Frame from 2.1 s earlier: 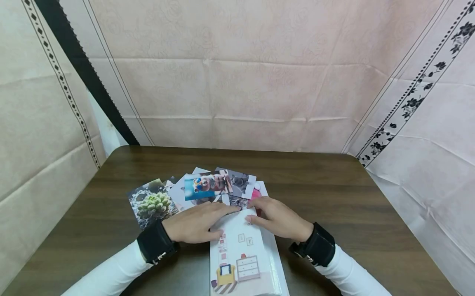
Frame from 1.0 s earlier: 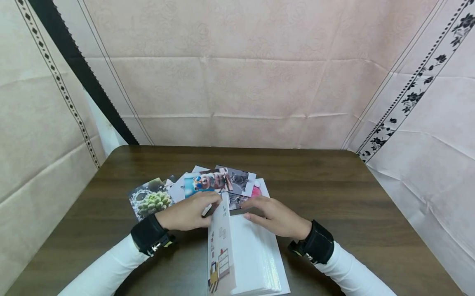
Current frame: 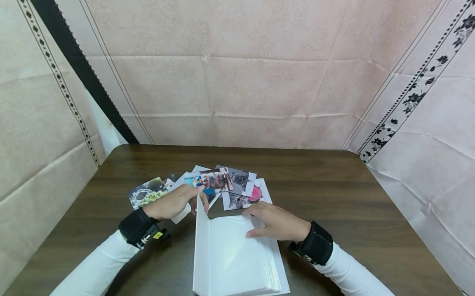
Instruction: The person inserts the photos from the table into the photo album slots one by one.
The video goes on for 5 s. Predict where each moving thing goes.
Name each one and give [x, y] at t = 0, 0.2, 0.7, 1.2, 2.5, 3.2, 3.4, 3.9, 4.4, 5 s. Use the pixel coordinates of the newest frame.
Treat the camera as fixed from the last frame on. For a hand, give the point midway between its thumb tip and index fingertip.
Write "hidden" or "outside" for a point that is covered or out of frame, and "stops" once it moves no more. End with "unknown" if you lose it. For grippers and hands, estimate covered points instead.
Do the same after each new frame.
white photo album: [234, 252] [232, 252] [228, 251] [224, 252] [217, 252] stops
left hand: [203, 199] [201, 197] [196, 197] [193, 202] [187, 214] [194, 208] [194, 202] [188, 189] [185, 183] [186, 181]
right hand: [242, 226] [245, 225] [246, 225] [249, 222] stops

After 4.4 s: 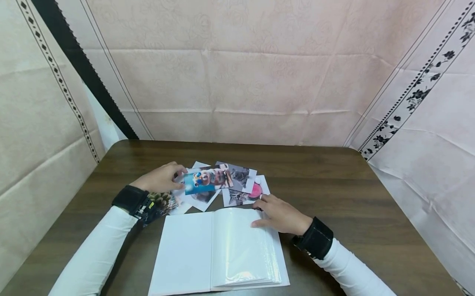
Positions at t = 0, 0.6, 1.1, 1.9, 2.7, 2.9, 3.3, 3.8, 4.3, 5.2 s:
photo of a hamster in sunglasses: [207, 179] [207, 179] [207, 179] [207, 179] [202, 173] [201, 172] [197, 175] [204, 177] [212, 180] [214, 181]
left hand: [185, 179] [186, 178] [186, 178] [186, 171] [178, 166] [178, 164] [178, 162] [184, 167] [190, 167] [192, 168]
right hand: [251, 218] [251, 218] [251, 218] [250, 218] [248, 219] [247, 218] [245, 218] [242, 217] [240, 217] [236, 216]

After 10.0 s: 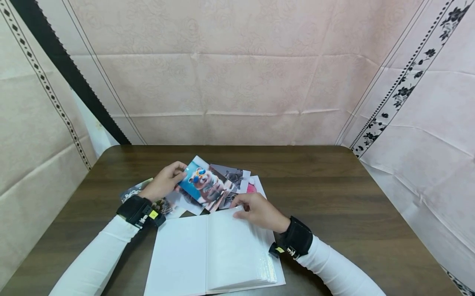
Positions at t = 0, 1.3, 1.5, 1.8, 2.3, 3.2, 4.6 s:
photo of a hamster in sunglasses: [207, 184] [209, 181] [209, 181] [211, 181] [212, 184] [214, 187] [218, 189]
left hand: [185, 172] [185, 170] [186, 170] [187, 171] [190, 173] [192, 173] [200, 178]
right hand: [230, 213] [231, 207] [231, 207] [230, 207] [230, 206] [234, 207] [236, 198]

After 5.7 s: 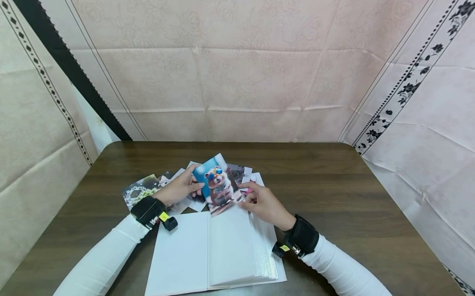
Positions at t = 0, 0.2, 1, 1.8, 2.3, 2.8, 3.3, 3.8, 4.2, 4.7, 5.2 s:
photo of a hamster in sunglasses: [217, 184] [217, 185] [219, 187] [221, 190] [222, 191] [223, 194] [225, 196] [225, 198] [226, 202] [226, 204] [226, 207]
left hand: [202, 174] [203, 175] [204, 172] [206, 174] [207, 176] [208, 177] [210, 179] [211, 180] [211, 181] stops

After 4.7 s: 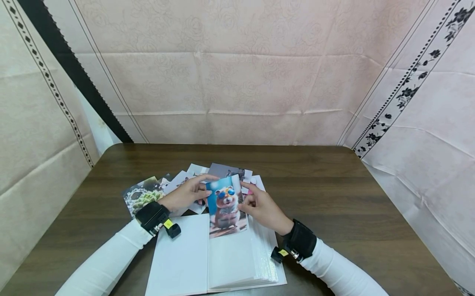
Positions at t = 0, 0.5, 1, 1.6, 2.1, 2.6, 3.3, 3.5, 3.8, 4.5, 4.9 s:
photo of a hamster in sunglasses: [226, 206] [227, 209] [227, 213] [227, 217] [228, 221] [228, 223] [228, 228] [228, 230] [228, 232] [229, 237] [229, 240]
left hand: [213, 185] [213, 187] [213, 189] [214, 191] [214, 194] [215, 195] [216, 200] [217, 200] [217, 202] [217, 206] [218, 209]
right hand: [238, 194] [237, 194] [238, 194] [238, 194] [237, 196] [238, 197] [238, 199] [238, 200] [237, 201] stops

